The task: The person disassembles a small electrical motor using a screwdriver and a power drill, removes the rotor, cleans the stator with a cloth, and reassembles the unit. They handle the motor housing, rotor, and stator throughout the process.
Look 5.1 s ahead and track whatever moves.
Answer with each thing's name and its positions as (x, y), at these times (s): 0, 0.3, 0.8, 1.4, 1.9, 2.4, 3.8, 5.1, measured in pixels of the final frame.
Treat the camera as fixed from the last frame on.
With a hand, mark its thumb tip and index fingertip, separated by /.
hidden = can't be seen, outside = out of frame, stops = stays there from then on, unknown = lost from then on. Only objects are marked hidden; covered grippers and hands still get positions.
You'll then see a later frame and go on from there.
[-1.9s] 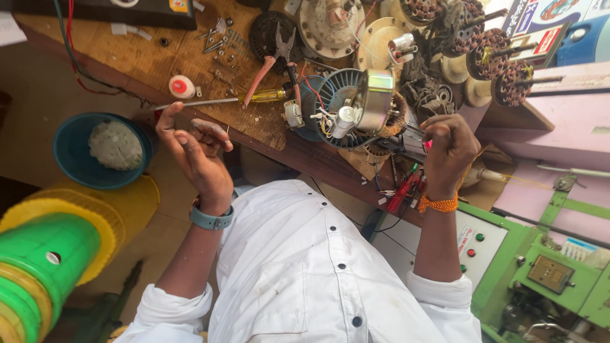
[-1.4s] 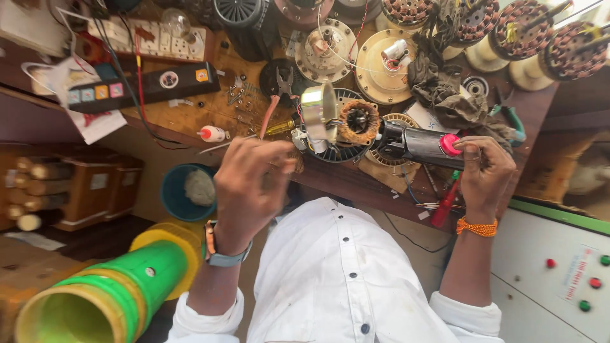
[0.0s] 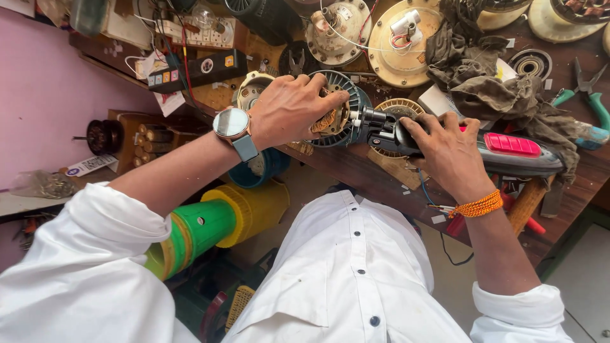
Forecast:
copper-wound stator: (329, 116) (333, 113) (322, 106) (290, 109) (281, 115) (300, 110) hidden (303, 99)
rotor with steel shaft: hidden hidden hidden (331, 95) (331, 95) (332, 95) (367, 105) (397, 80)
silver motor end cover with capacitor: (254, 91) (254, 91) (254, 91) (266, 143) (273, 176) (281, 165) hidden (252, 127)
black and pink fan body with motor housing: (467, 148) (468, 150) (457, 148) (463, 147) (449, 137) (424, 145) (366, 139) (412, 150)
left hand: (316, 129)/(345, 92) (320, 131)/(353, 85) (323, 130)/(346, 69) (311, 138)/(275, 89) (300, 118)/(265, 95) (302, 108)/(290, 92) (371, 86)/(393, 53) (433, 136)/(403, 14)
right hand: (415, 165)/(406, 120) (400, 172)/(399, 115) (398, 158)/(396, 115) (403, 154)/(404, 118) (407, 150)/(416, 108) (347, 123)/(341, 69) (377, 109)/(412, 72) (389, 92)/(413, 60)

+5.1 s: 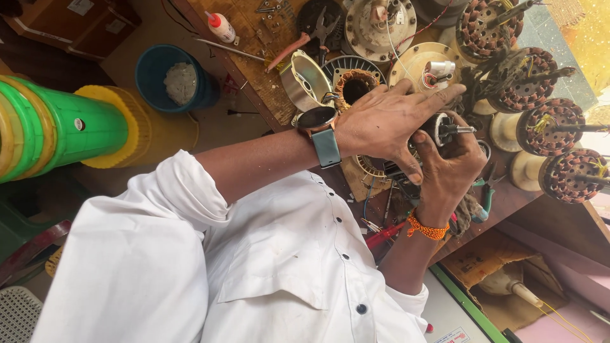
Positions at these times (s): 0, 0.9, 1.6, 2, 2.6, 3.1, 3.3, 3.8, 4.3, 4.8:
rotor with steel shaft: (444, 131) outside (484, 175) (466, 167) (462, 171) (422, 169) (397, 155) (389, 162) (347, 99) (317, 187)
black and pink fan body with motor housing: (408, 186) (417, 192) (418, 179) (403, 168) stops
left hand: (413, 176)/(469, 76) (383, 151)/(465, 96) (396, 170)/(415, 132) (409, 172)/(421, 143) (413, 168)/(431, 130) (396, 201)/(433, 138) (387, 181)/(410, 134) (376, 173)/(403, 91) (331, 114)/(349, 38) (308, 214)/(286, 131)
right hand: (415, 128)/(441, 112) outside (488, 198)/(493, 160) (468, 191)/(476, 149) (451, 190)/(480, 149) (381, 194)/(503, 140) (375, 179)/(488, 127) (377, 196)/(470, 104) (420, 213)/(420, 152) (405, 201)/(380, 185)

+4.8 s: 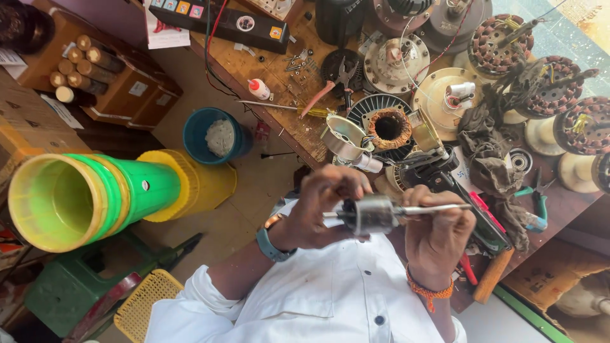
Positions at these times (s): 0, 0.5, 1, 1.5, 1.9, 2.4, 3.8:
rotor with steel shaft: (374, 214) (458, 166) (426, 149) (452, 158) (378, 148) (371, 148) (378, 144)
silver motor end cover with capacitor: (344, 137) (347, 138) (351, 145) (349, 151) (347, 156) (350, 159) (357, 147)
left hand: (365, 241)/(341, 169) (327, 152)/(315, 116) (353, 177)/(338, 116) (351, 188)/(337, 120) (346, 192)/(335, 127) (346, 196)/(329, 125) (356, 182)/(338, 109)
right hand: (457, 219)/(428, 206) (584, 183)/(537, 181) (548, 146)/(522, 146) (560, 160)/(526, 159) (460, 128)/(427, 143) (431, 121)/(421, 134) (465, 140)/(455, 124)

